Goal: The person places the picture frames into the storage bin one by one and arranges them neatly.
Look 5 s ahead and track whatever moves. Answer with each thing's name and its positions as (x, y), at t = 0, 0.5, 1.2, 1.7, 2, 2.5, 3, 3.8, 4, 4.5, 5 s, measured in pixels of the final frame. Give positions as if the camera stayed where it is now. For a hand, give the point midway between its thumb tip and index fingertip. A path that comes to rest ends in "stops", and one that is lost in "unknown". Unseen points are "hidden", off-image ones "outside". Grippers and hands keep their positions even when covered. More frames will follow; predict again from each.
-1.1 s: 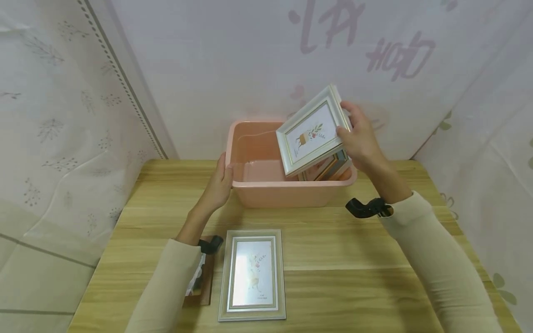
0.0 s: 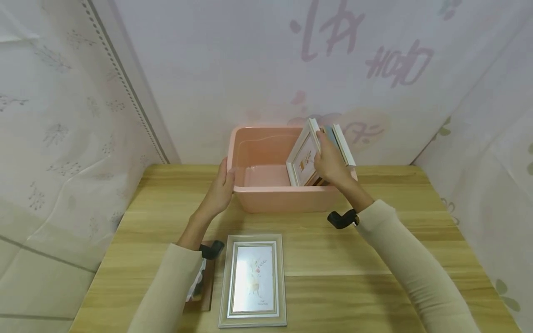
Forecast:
right hand: (313, 140) (312, 147) (307, 149) (316, 148) (313, 149) (306, 152) (286, 184) (264, 224) (262, 227) (260, 241) (259, 242)

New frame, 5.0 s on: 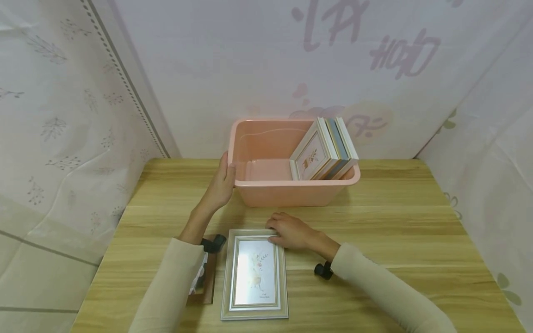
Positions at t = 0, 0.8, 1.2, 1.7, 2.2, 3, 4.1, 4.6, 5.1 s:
beige picture frame: (255, 273) (257, 270) (259, 272) (260, 273) (263, 270) (270, 256) (280, 216) (286, 188) (290, 143)
left hand: (228, 155) (228, 155) (228, 155) (228, 155) (229, 155) (229, 155) (228, 156) (227, 155) (236, 145)
right hand: (261, 236) (257, 231) (260, 237) (255, 232) (258, 231) (269, 217) (288, 174) (300, 140) (317, 97)

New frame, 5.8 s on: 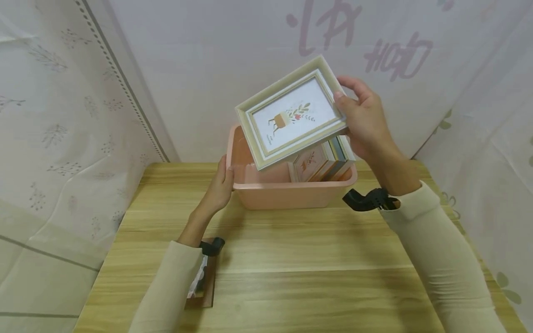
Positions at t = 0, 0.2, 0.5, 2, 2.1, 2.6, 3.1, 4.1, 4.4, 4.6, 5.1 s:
beige picture frame: (293, 115) (292, 114) (292, 118) (292, 149) (292, 150) (295, 152) (294, 154) (296, 155) (299, 155) stops
right hand: (327, 84) (323, 84) (320, 92) (303, 128) (302, 129) (300, 138) (296, 145) (298, 149) (304, 142) (322, 147) (338, 154)

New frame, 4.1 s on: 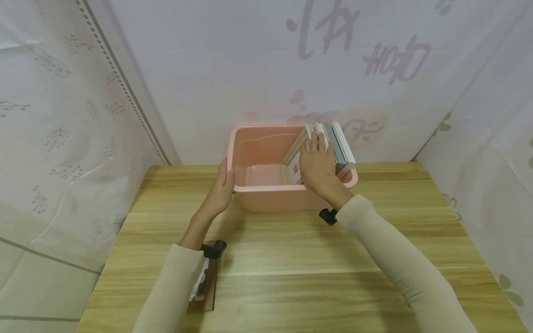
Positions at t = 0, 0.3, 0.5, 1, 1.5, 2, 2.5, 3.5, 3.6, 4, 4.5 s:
brown wooden picture frame: (200, 277) (200, 277) (200, 277) (200, 277) (200, 277) (200, 277) (200, 277) (194, 275) (194, 275) (196, 273) (201, 247)
left hand: (227, 161) (227, 160) (227, 160) (226, 161) (227, 161) (223, 162) (205, 197) (203, 250) (202, 252) (203, 253) (202, 221)
right hand: (298, 153) (305, 146) (322, 150) (338, 158) (341, 159) stops

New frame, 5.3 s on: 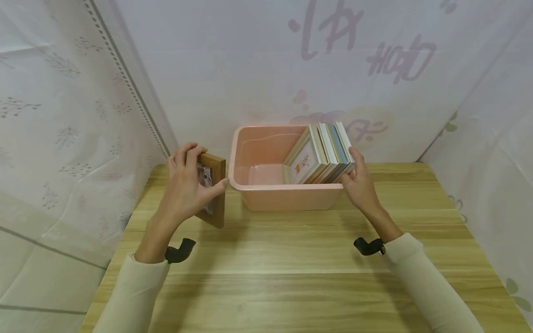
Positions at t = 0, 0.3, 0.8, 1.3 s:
brown wooden picture frame: (206, 188) (216, 165) (236, 140) (246, 132)
left hand: (209, 165) (221, 143) (241, 124) (250, 114)

